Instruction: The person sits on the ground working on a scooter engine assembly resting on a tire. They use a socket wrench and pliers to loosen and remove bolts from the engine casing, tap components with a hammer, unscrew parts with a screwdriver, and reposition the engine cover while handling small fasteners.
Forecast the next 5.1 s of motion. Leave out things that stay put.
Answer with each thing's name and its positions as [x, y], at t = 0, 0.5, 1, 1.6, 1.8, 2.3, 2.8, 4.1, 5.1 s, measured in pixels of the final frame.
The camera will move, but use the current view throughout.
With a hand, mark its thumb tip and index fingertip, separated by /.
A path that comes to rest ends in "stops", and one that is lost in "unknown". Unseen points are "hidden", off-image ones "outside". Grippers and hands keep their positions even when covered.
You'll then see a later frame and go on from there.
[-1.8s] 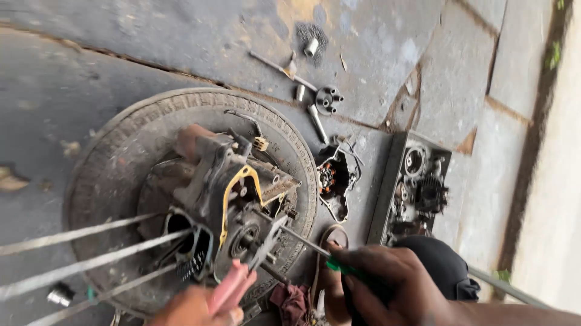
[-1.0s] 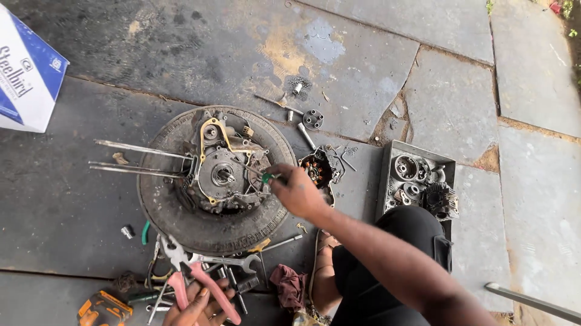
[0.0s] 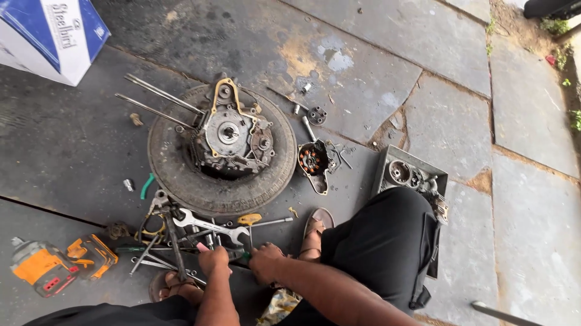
engine assembly: [231, 133] [231, 133] [231, 133] [231, 133] [231, 133] [231, 133] [232, 137] [222, 145] [219, 166]
left hand: [219, 249]/[215, 256] [216, 249]/[194, 250] [246, 242]/[235, 240] [227, 190]/[219, 185] [187, 140]/[171, 131] [183, 100]/[159, 77] [174, 125]/[158, 111] [197, 168]/[172, 173] [205, 203]/[201, 204]
right hand: [260, 280]/[259, 267] [264, 281]/[265, 268] [257, 281]/[255, 269] [253, 268]/[247, 258] [269, 253]/[251, 233] [261, 222]/[251, 195] [262, 216]/[252, 191] [254, 133]/[262, 126] [223, 145]/[227, 133]

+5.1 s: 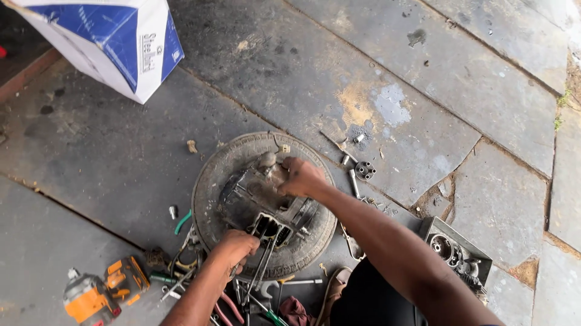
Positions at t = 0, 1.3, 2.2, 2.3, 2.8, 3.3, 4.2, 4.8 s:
engine assembly: [269, 203] [277, 203] [262, 209] [261, 209] [259, 214] [260, 214] [248, 242] [262, 228]
left hand: [253, 251]/[248, 252] [308, 225]/[299, 228] [195, 163]/[199, 177] [216, 169]/[203, 184] [235, 171]/[220, 179] [225, 184]/[225, 193] [194, 197]/[196, 208] [203, 217]/[200, 231]
right hand: [283, 192]/[287, 178] [334, 208]/[328, 185] [329, 243]/[334, 215] [328, 244]/[334, 217] [326, 244]/[335, 226] [343, 232]/[342, 220] [339, 236]/[332, 227] [331, 212]/[314, 200]

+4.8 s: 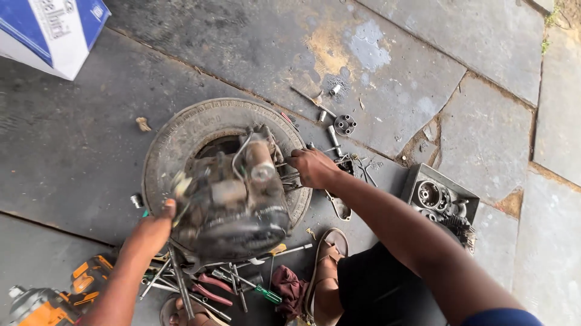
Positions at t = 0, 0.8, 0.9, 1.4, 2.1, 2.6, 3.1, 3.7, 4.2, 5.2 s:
engine assembly: [234, 199] [231, 173] [230, 174] [226, 170] [214, 165] [225, 225] [234, 214] [237, 227] stops
maroon rag: [289, 290] [289, 290] [289, 290] [289, 290] [289, 290] [289, 290] [289, 290] [280, 293] [277, 239] [266, 247]
left hand: [164, 199]/[167, 212] [169, 192]/[169, 199] [167, 189]/[167, 201] [184, 199]/[178, 212] [151, 198]/[152, 211] [208, 285]/[213, 289] [234, 279]/[236, 277] [279, 310]/[290, 287] [280, 263]/[276, 255] [276, 279]/[273, 275]
right hand: [305, 173]/[286, 164] [269, 160]/[287, 160] [271, 158]/[290, 162] [274, 155]/[296, 165] [272, 152]/[299, 159] [270, 197]/[279, 183] [277, 173]/[276, 162] [293, 204]/[301, 191] [291, 240]/[274, 253] [273, 237]/[272, 248]

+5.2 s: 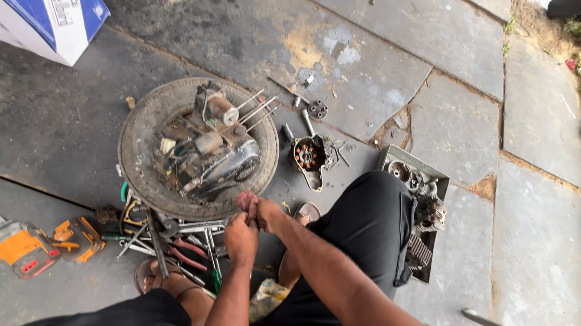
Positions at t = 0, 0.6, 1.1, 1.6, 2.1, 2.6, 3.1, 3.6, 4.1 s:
maroon rag: [249, 205] [249, 218] [261, 208] [254, 237] [254, 237] [254, 237] [243, 229] [250, 216] [255, 233]
left hand: [251, 217]/[250, 216] [254, 227]/[259, 235] [262, 217]/[257, 220] [192, 211]/[180, 216] [227, 190]/[170, 196] [188, 179]/[144, 196] [231, 232]/[224, 246] [252, 215]/[256, 208] [245, 220]/[243, 230]
right hand: [257, 202]/[256, 210] [248, 217]/[252, 222] [264, 201]/[261, 206] [282, 158]/[288, 157] [270, 126]/[258, 110] [262, 143]/[270, 111] [246, 228]/[260, 208] [255, 201]/[258, 211] [263, 213]/[255, 219]

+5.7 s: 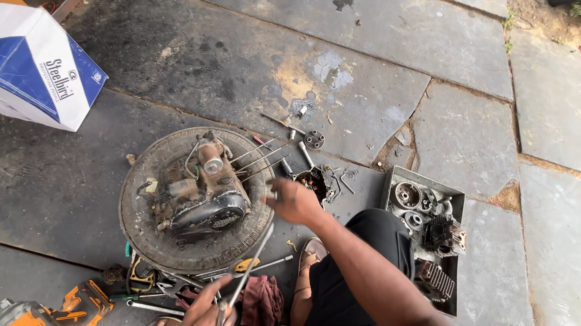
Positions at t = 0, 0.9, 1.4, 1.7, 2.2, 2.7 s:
metal T-handle socket wrench: hidden [239, 187] [246, 177] [248, 179] [256, 184] [248, 180]
right hand: [261, 203]/[268, 183] [260, 188]/[252, 201] [260, 179]/[240, 193] [254, 187]/[243, 190] [257, 197]/[256, 203] [252, 219]/[266, 195]

